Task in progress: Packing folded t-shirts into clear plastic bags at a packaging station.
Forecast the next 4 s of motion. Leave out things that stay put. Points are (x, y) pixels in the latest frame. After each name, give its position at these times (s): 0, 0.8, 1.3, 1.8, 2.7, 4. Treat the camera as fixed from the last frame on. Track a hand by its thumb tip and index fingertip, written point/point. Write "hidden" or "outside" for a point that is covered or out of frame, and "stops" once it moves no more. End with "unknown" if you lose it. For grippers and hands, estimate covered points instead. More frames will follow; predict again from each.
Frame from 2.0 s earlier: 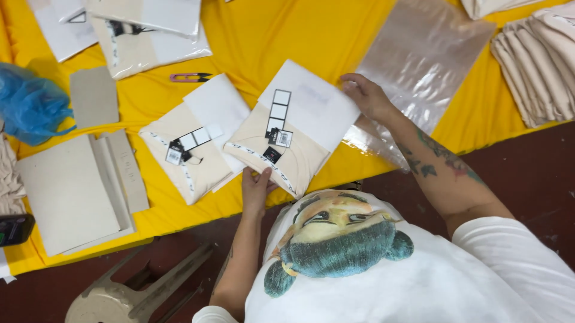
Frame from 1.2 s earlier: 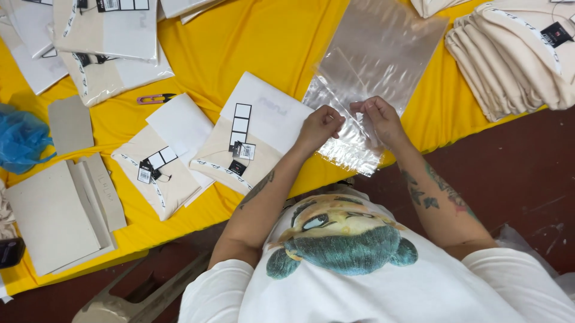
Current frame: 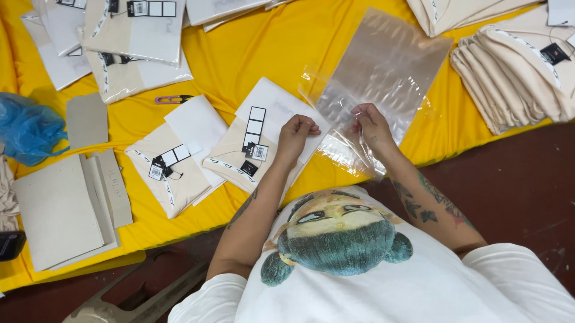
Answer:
clear plastic bag: (370, 94) (376, 87) (344, 0) outside (335, 47) (317, 49)
left hand: (308, 121)/(315, 124) (331, 86)/(336, 92) outside outside (319, 72)/(290, 36) (302, 88)/(290, 83)
right hand: (361, 115)/(352, 112) (354, 77)/(341, 81) outside unknown

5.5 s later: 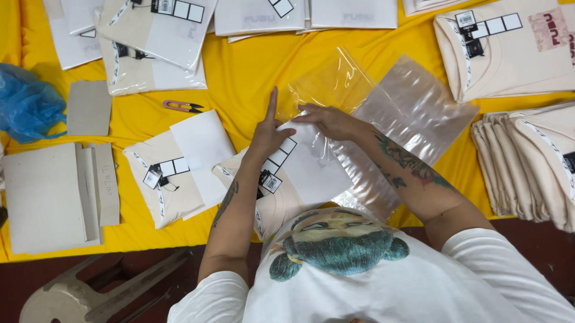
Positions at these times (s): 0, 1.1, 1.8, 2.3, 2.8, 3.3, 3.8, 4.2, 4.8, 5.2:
folded cream t-shirt with white paper and tags: (287, 175) (334, 159) stops
clear plastic bag: (334, 94) (326, 69) (342, 66) (347, 63) (346, 65) (345, 60) (351, 56) (354, 69) (358, 72) (344, 74)
left hand: (292, 131)/(274, 91) (322, 111)/(331, 98) (340, 113)/(345, 103) (344, 107)/(343, 93) (346, 108)/(357, 95) (352, 104)/(352, 85) (350, 85)/(360, 75) (350, 114)/(364, 104) (318, 113)/(334, 104) (293, 117)/(302, 107)
right hand: (314, 121)/(292, 120) (368, 94)/(371, 91) (359, 109)/(374, 94) (360, 95)/(358, 96) (361, 94)/(368, 90) (357, 91)/(358, 94) (368, 87)/(363, 89) (377, 111)/(375, 112) (355, 116)/(362, 105) (361, 120)/(367, 110)

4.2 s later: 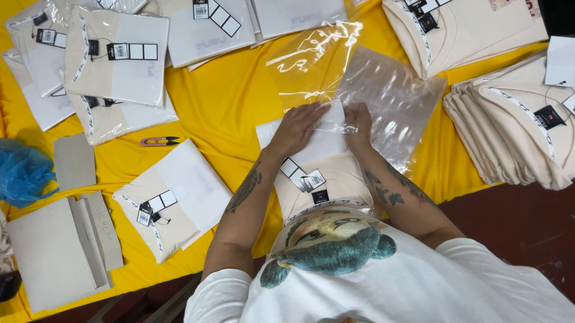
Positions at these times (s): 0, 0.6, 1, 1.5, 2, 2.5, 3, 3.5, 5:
folded cream t-shirt with white paper and tags: (317, 163) (317, 161) (318, 162) (317, 162) (314, 161) (317, 161) (316, 164) (316, 160) (312, 147)
clear plastic bag: (313, 74) (317, 76) (304, 81) (302, 115) (303, 139) (309, 130) (307, 117) (305, 123) (313, 139)
left hand: (316, 119)/(328, 106) (288, 124)/(300, 111) (264, 132)/(272, 121) (268, 156)/(268, 157) (273, 153)/(275, 151) (272, 159)/(276, 154) (282, 163)/(285, 159) (288, 159)/(290, 157) (283, 207)/(284, 199)
right hand: (348, 107)/(346, 108) (325, 118)/(331, 106) (330, 122)/(335, 110) (335, 119)/(344, 102) (324, 143)/(332, 126) (337, 90)/(331, 93) (334, 100)/(353, 79) (355, 133)/(363, 146) (325, 182)/(323, 179)

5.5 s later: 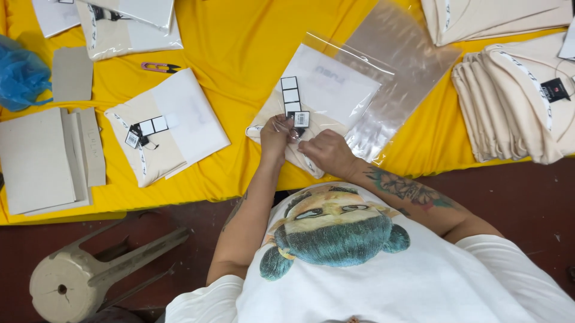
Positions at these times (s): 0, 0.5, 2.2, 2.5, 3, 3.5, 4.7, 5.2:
folded cream t-shirt with white paper and tags: (314, 108) (317, 110) (300, 24) (288, 61) (298, 71) stops
clear plastic bag: (322, 100) (327, 104) (289, 57) (288, 75) (304, 85) stops
left hand: (290, 122)/(288, 119) (301, 127)/(300, 119) (287, 75)/(287, 52) (323, 121)/(329, 104) (327, 129)/(345, 117) (266, 134)/(269, 121) (260, 106)/(263, 107) (261, 112)/(264, 109)
right hand: (302, 148)/(300, 145) (305, 150)/(304, 145) (289, 178)/(289, 178) (321, 144)/(321, 151) (332, 147)/(334, 157) (300, 130)/(296, 108) (277, 110)/(278, 107) (295, 121)/(290, 106)

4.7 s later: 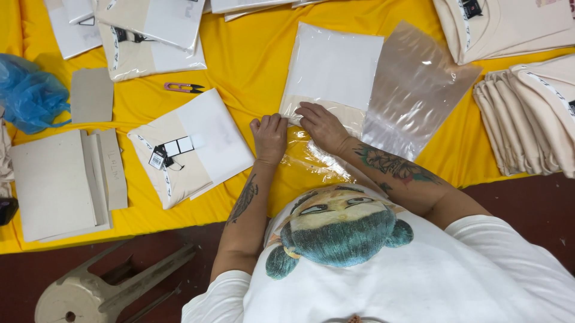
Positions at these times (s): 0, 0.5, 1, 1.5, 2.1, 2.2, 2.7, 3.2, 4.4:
clear plastic bag: (327, 97) (325, 98) (329, 97) (321, 106) (313, 111) (317, 107) (310, 115) stops
left hand: (283, 121)/(286, 122) (284, 127)/(287, 124) (317, 113)/(320, 96) (275, 162)/(270, 152) (270, 176)/(258, 160) (272, 175)/(259, 158) (268, 177)/(254, 159) (286, 180)/(290, 173) (230, 264)/(238, 240)
right hand: (301, 125)/(301, 121) (318, 135)/(315, 120) (346, 163)/(345, 159) (306, 142)/(297, 127) (377, 150)/(374, 137) (369, 152)/(367, 139) (310, 142)/(308, 127) (304, 153)/(296, 131) (349, 154)/(331, 147)

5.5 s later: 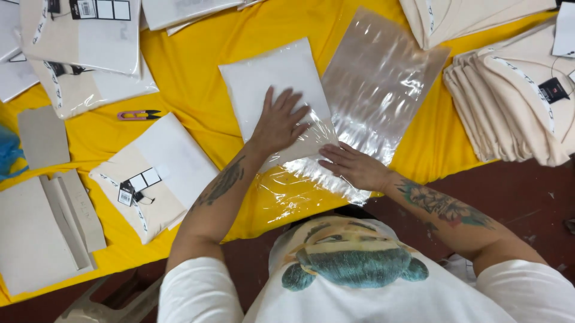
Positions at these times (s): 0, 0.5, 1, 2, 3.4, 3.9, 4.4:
clear plastic bag: (283, 121) (281, 118) (278, 128) (277, 121) (278, 128) (279, 131) (272, 110)
left hand: (309, 123)/(307, 105) (293, 163)/(302, 146) (281, 185)/(276, 173) (268, 160)/(268, 156) (265, 187)/(266, 179) (268, 190)/(271, 176) (247, 157)/(253, 156)
right hand: (332, 174)/(318, 163) (333, 171)/(319, 161) (329, 202)/(315, 181) (281, 156)/(279, 151) (335, 181)/(331, 176) (336, 168)/(325, 159) (324, 134)/(321, 137)

